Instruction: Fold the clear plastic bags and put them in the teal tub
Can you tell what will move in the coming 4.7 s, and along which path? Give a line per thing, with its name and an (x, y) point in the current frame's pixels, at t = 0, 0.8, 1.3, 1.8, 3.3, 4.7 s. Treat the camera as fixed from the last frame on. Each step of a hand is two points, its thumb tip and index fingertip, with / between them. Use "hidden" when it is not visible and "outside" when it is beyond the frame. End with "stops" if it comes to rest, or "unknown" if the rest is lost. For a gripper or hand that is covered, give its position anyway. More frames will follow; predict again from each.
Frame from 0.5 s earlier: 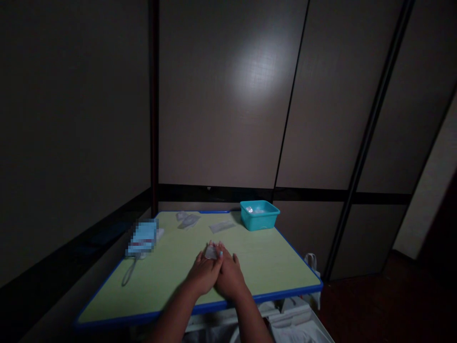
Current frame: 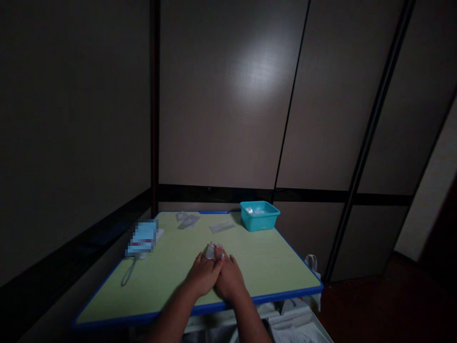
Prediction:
clear plastic bag: (211, 252) (210, 255) (210, 260) (210, 261) (204, 262) (213, 264)
left hand: (224, 258)/(223, 251) (204, 239)/(205, 253) (205, 257)/(206, 247) (208, 268)/(209, 254) (205, 271)/(204, 259) (203, 268)/(208, 252)
right hand: (213, 269)/(213, 247) (220, 271)/(217, 248) (216, 270)/(217, 249) (216, 262)/(217, 248) (204, 253)/(201, 241) (229, 233)/(225, 232)

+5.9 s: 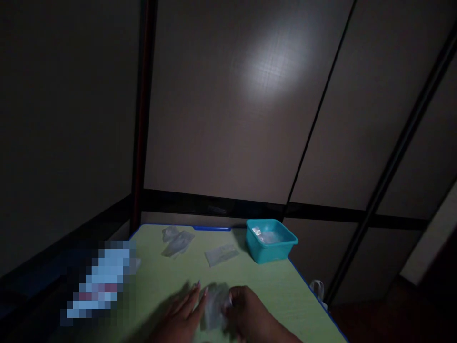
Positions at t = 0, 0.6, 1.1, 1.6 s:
clear plastic bag: (216, 305) (272, 225) (269, 232) hidden
left hand: (198, 331)/(209, 293) (206, 279)/(209, 261) stops
right hand: (224, 309)/(227, 313) (276, 222)/(275, 221) (274, 234)/(273, 234) unknown

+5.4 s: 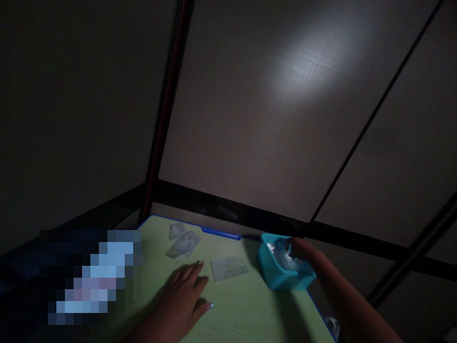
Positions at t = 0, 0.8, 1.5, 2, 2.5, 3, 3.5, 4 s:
clear plastic bag: (229, 268) (222, 263) (215, 292) (206, 285) (198, 294) (197, 287) (211, 274) (205, 278)
left hand: (206, 303)/(211, 281) (205, 292)/(207, 272) (213, 297)/(208, 285) (204, 272)/(203, 273) (195, 263)/(198, 263) (187, 254)/(189, 255) (193, 261)/(200, 262) (201, 270)/(202, 264)
right hand: (293, 248)/(289, 246) (229, 262)/(234, 261) (225, 274)/(227, 278) (218, 285)/(217, 282) (213, 284)/(217, 285) (215, 285)/(217, 297) (232, 270)/(225, 281) (223, 273)/(217, 286)

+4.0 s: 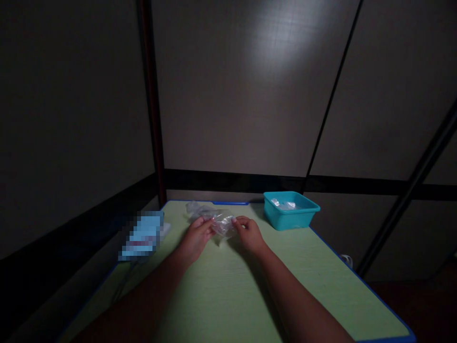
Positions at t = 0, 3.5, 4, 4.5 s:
clear plastic bag: (220, 224) (225, 235) (221, 236) (229, 244)
left hand: (216, 219)/(216, 217) (219, 223)/(216, 229) unknown
right hand: (233, 219)/(232, 230) (233, 218)/(228, 225) (245, 211)/(244, 216) (236, 224)/(236, 219)

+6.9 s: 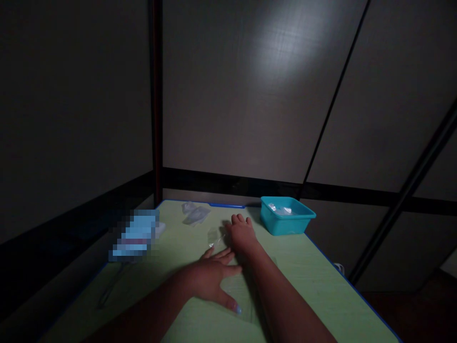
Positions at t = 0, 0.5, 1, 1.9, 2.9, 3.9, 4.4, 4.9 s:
clear plastic bag: (232, 278) (233, 281) (233, 280) (231, 272) (233, 285) (233, 288) stops
right hand: (230, 230)/(228, 231) (235, 225)/(235, 229) (224, 229)/(225, 231) (237, 226)/(234, 211) (238, 229)/(236, 224) (238, 227)/(237, 228) (237, 227)/(235, 226) (227, 232)/(228, 233)

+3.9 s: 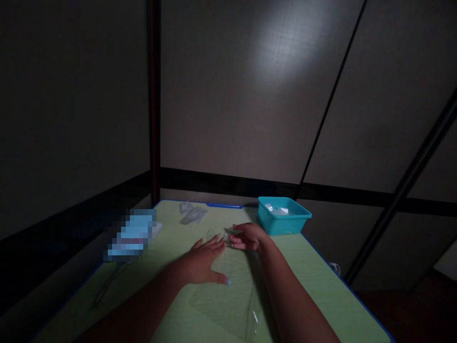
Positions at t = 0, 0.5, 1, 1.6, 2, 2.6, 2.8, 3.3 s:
clear plastic bag: (228, 288) (228, 286) (228, 288) (228, 277) (227, 275) (226, 280) (223, 278) (228, 280)
right hand: (235, 227)/(233, 228) (234, 227)/(232, 226) (224, 232)/(224, 233) (230, 222)/(236, 223) (235, 218)/(237, 219) (224, 238)/(221, 225) (224, 233)/(223, 212) (223, 256)/(218, 235)

